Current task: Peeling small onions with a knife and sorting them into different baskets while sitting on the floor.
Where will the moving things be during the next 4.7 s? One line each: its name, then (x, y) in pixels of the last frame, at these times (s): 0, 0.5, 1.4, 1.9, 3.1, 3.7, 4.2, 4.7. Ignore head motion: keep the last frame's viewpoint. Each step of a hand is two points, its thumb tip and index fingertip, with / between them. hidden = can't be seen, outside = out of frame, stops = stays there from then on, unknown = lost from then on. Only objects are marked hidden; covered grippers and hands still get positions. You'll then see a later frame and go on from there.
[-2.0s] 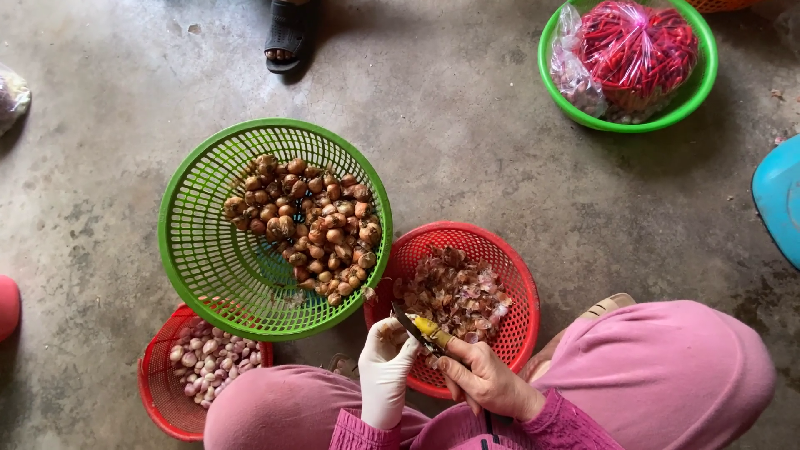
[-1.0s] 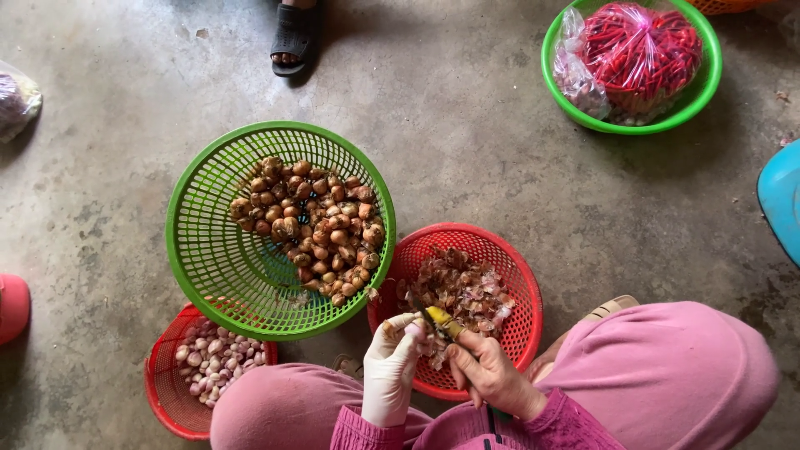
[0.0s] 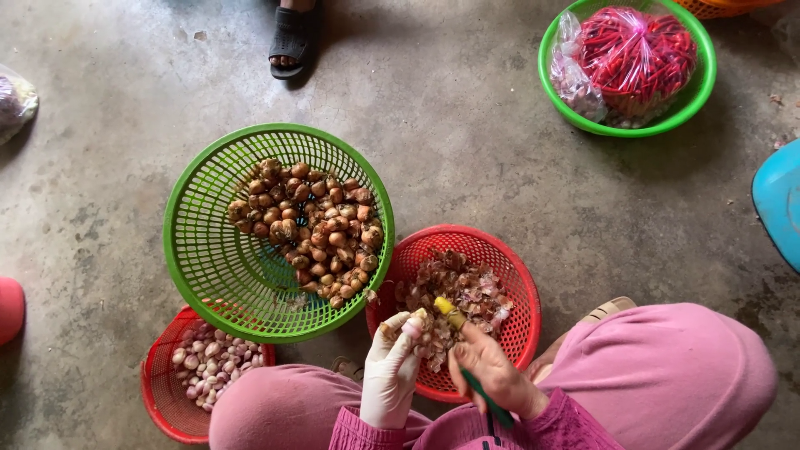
green-handled knife: (462, 370) (460, 370) (447, 357) (449, 352) (455, 371) (474, 348) (499, 364) (518, 376)
left hand: (408, 333)/(408, 315) (410, 337)/(415, 324) (409, 334)/(413, 320) (412, 334)/(411, 325) (419, 338)/(411, 312) (361, 349)/(352, 311) (303, 293)/(269, 262) (303, 295)/(277, 268)
right hand: (457, 347)/(438, 311) (457, 353)/(431, 328) (448, 361)/(428, 326) (446, 359)/(427, 329) (450, 356)/(429, 323) (468, 323)/(452, 309) (548, 449)/(464, 274) unknown

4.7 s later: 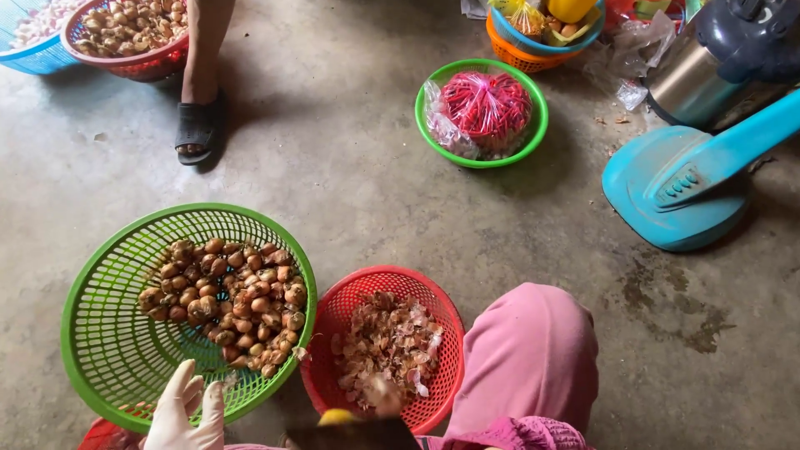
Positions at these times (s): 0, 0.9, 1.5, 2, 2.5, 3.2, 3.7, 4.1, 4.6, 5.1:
green-handled knife: (373, 410) (381, 422) (393, 377) (383, 359) (401, 389) (398, 396) (392, 387) (391, 383) stops
small brown-skinned onion: hidden hidden hidden hidden (326, 337) (355, 357) (355, 354) (356, 353) (358, 357) (361, 358)
left hand: (220, 392)/(189, 368) (227, 396)/(197, 373) (247, 325)/(249, 323) (270, 327)/(266, 324) (313, 345)/(312, 314) (349, 371)/(340, 340) (360, 373)/(347, 346) (361, 372)/(348, 345) (368, 373)/(349, 349) (375, 374)/(352, 349)

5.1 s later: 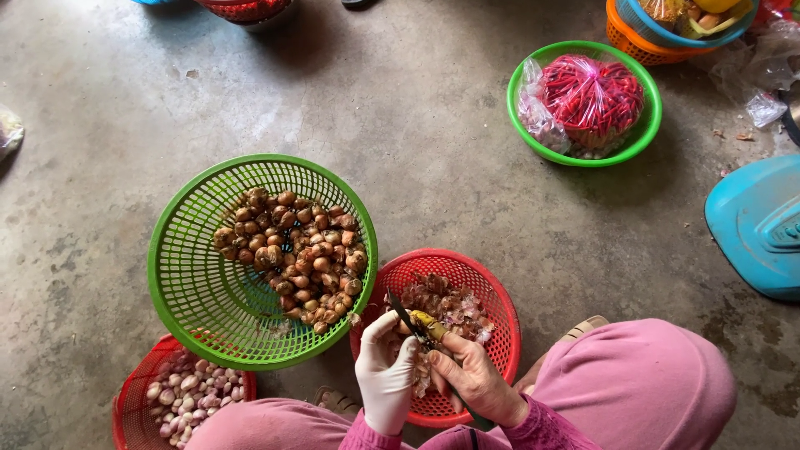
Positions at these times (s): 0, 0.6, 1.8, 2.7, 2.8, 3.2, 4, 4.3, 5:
green-handled knife: (432, 352) (436, 351) (449, 374) (450, 361) (462, 357) (452, 370) stops
small brown-skinned onion: (405, 325) (408, 325) (405, 325) (423, 340) (419, 335) (414, 330) (410, 326) (408, 325) (414, 331)
left hand: (416, 344)/(397, 315) (416, 342)/(401, 315) (408, 334)/(405, 312) (422, 352)/(418, 330) (418, 348)/(417, 325) (410, 338)/(410, 316) (402, 331)/(406, 316) (399, 332)/(405, 316) (404, 335)/(410, 321)
right hand: (432, 359)/(417, 342) (434, 357)/(418, 338) (444, 355)/(426, 315) (449, 341)/(435, 321) (456, 338)/(439, 309) (449, 353)/(425, 328) (450, 356)/(426, 328) (447, 362)/(423, 329) (450, 351)/(427, 322)

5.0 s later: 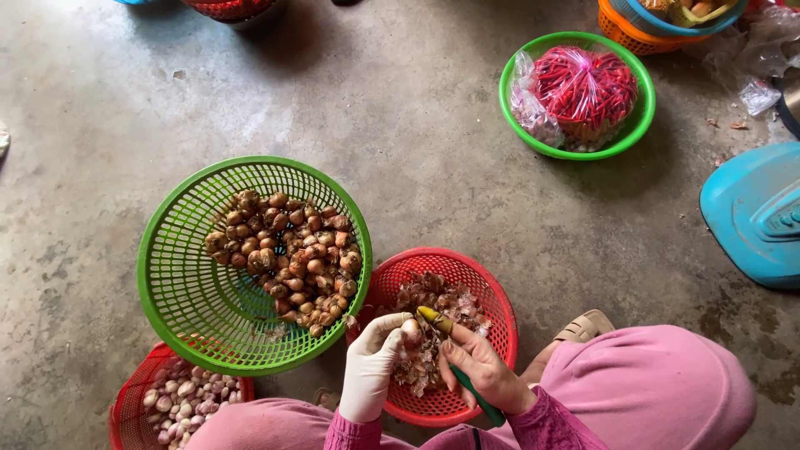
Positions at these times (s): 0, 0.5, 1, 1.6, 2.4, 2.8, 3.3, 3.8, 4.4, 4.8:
green-handled knife: (450, 365) (447, 370) (451, 365) (449, 367) (445, 351) (451, 365) (452, 388) (438, 409) (425, 390) (428, 383)
small brown-skinned onion: (410, 329) (407, 325) (412, 333) (411, 329) (410, 321) (417, 320) (411, 326) (402, 358) stops
left hand: (400, 333)/(405, 318) (399, 331)/(403, 315) (403, 336)/(407, 320) (417, 335)/(412, 324) (418, 335)/(406, 307) (422, 333)/(412, 310) (401, 324)/(402, 308) (397, 363)/(400, 354) (397, 361)/(394, 347) (397, 362)/(395, 348)
right hand: (446, 348)/(423, 319) (443, 357)/(420, 329) (450, 349)/(424, 331) (444, 352)/(428, 342) (443, 353)/(425, 335) (446, 344)/(429, 324) (448, 367)/(428, 335) (432, 392)/(408, 356) (424, 377)/(402, 343) (425, 369)/(403, 353)

